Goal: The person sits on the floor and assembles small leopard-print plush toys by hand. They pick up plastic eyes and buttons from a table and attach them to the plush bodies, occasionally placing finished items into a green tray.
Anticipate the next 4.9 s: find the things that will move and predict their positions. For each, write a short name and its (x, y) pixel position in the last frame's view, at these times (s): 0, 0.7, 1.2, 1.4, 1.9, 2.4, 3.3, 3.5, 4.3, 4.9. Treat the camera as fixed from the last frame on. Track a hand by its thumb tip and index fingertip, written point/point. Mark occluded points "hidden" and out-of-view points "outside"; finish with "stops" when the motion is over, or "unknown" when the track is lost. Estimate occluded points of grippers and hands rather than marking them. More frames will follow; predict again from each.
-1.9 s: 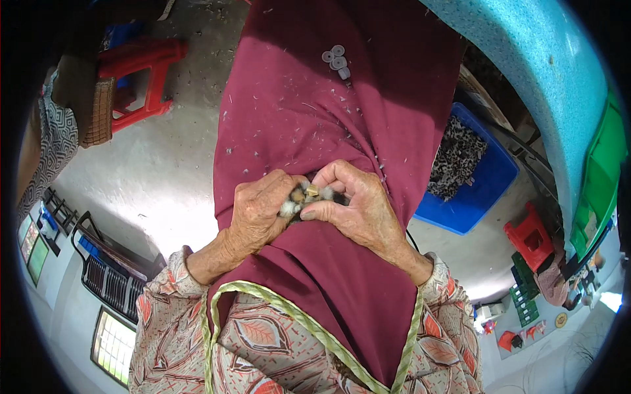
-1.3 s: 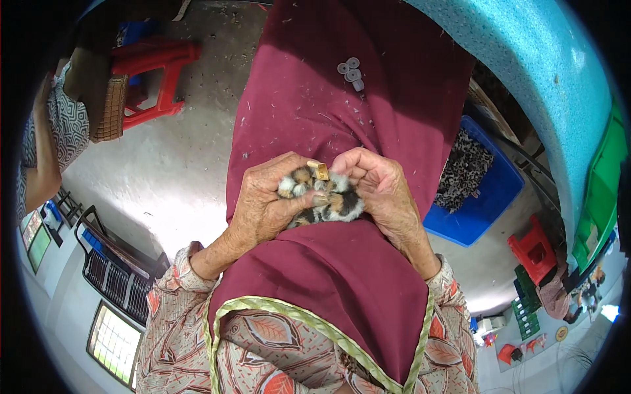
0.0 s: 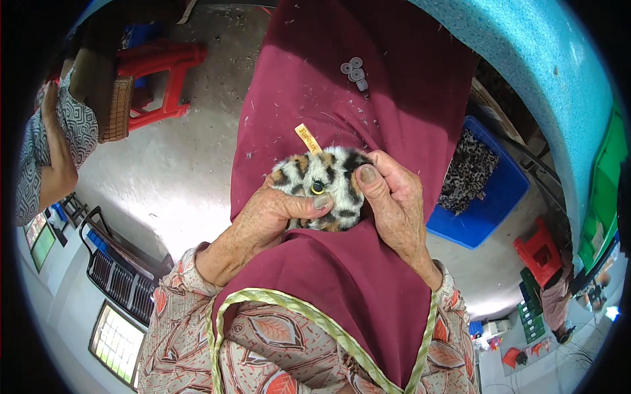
leopard-print plush toy: (321, 187) (320, 188) (321, 179) (323, 178) (316, 175) (317, 175) (322, 175) (312, 173) (313, 166) (313, 173)
plastic toy eye: hidden hidden hidden hidden hidden (562, 29) (572, 41) (575, 48) (343, 175) (338, 185)
left hand: (332, 202)/(336, 165) (332, 206)/(336, 170) (329, 191)/(337, 164) (326, 186)/(334, 161) (321, 185)/(332, 158) (322, 181)/(333, 157) (327, 184)/(338, 155) (321, 183)/(331, 149) (325, 166)/(327, 146) (338, 194)/(326, 169)
right hand: (359, 166)/(354, 179) (357, 165)/(354, 182) (475, 124)/(478, 120) unknown

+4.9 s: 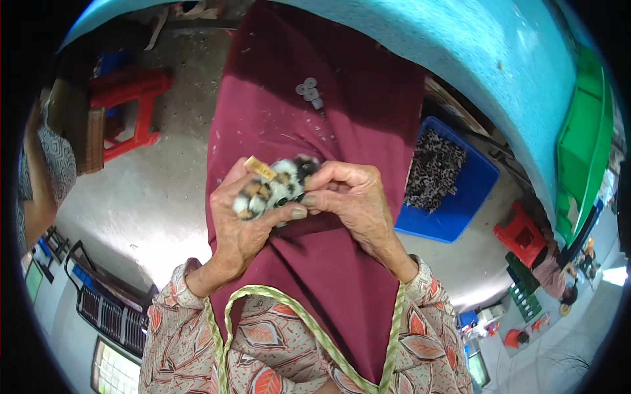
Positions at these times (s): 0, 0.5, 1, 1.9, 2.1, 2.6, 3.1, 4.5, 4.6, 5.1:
leopard-print plush toy: (276, 189) (285, 202) (271, 190) (266, 180) (266, 184) (270, 203) (255, 219) (250, 217) (249, 216) (258, 198)
left hand: (301, 207)/(287, 184) (299, 225)/(290, 189) (279, 189)/(276, 160) (266, 168)/(265, 140) (277, 177)/(277, 144) (268, 189)/(273, 179) (264, 205)/(260, 206) (265, 209)/(253, 203) (264, 206)/(252, 200) (270, 186)/(261, 161)
right hand: (306, 197)/(306, 187) (334, 166)/(326, 154) (301, 179)/(302, 177) (297, 183)/(303, 172) (295, 179)/(297, 168) (295, 204)/(298, 201) (335, 93)/(327, 85) (272, 186)/(261, 182) (271, 185)/(261, 181) (283, 176)/(273, 171)

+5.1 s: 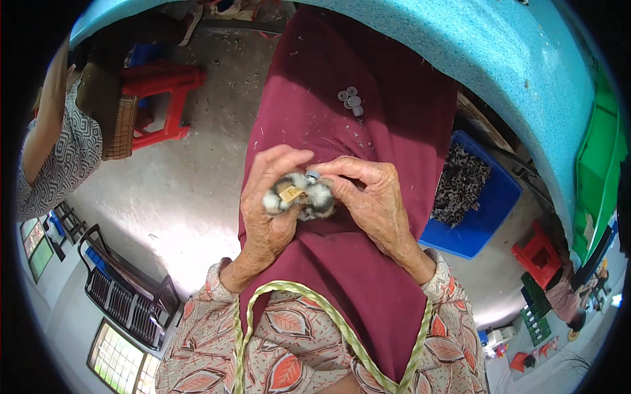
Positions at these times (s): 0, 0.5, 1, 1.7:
leopard-print plush toy: (301, 196) (302, 190) (307, 190) (327, 204)
left hand: (313, 186)/(307, 161) (303, 191)/(312, 170) (310, 190)/(311, 176) (312, 186)/(328, 178)
right hand: (326, 177)/(316, 172) (319, 198)/(327, 187) (323, 188)/(328, 180) (344, 176)/(344, 176)

